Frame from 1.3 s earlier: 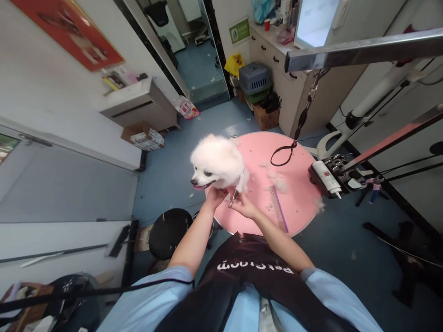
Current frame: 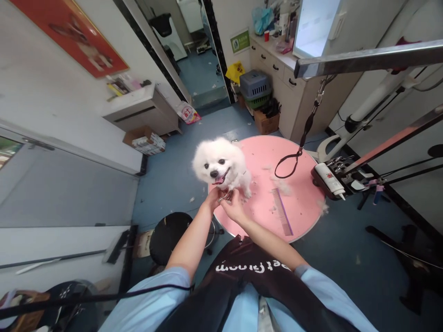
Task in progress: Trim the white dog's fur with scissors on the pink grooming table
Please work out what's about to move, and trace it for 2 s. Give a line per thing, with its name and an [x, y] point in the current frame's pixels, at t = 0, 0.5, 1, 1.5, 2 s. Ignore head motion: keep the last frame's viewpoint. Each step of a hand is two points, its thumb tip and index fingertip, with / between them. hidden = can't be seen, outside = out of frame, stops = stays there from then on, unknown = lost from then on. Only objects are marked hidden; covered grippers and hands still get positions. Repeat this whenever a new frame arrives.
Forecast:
metal grooming scissors: [226, 196] [226, 196] [238, 191] [247, 183] [253, 161]
right hand: [222, 201]/[228, 195] [222, 201]/[228, 195] [235, 198]/[238, 190] [243, 192]/[243, 183] [258, 174]/[254, 168]

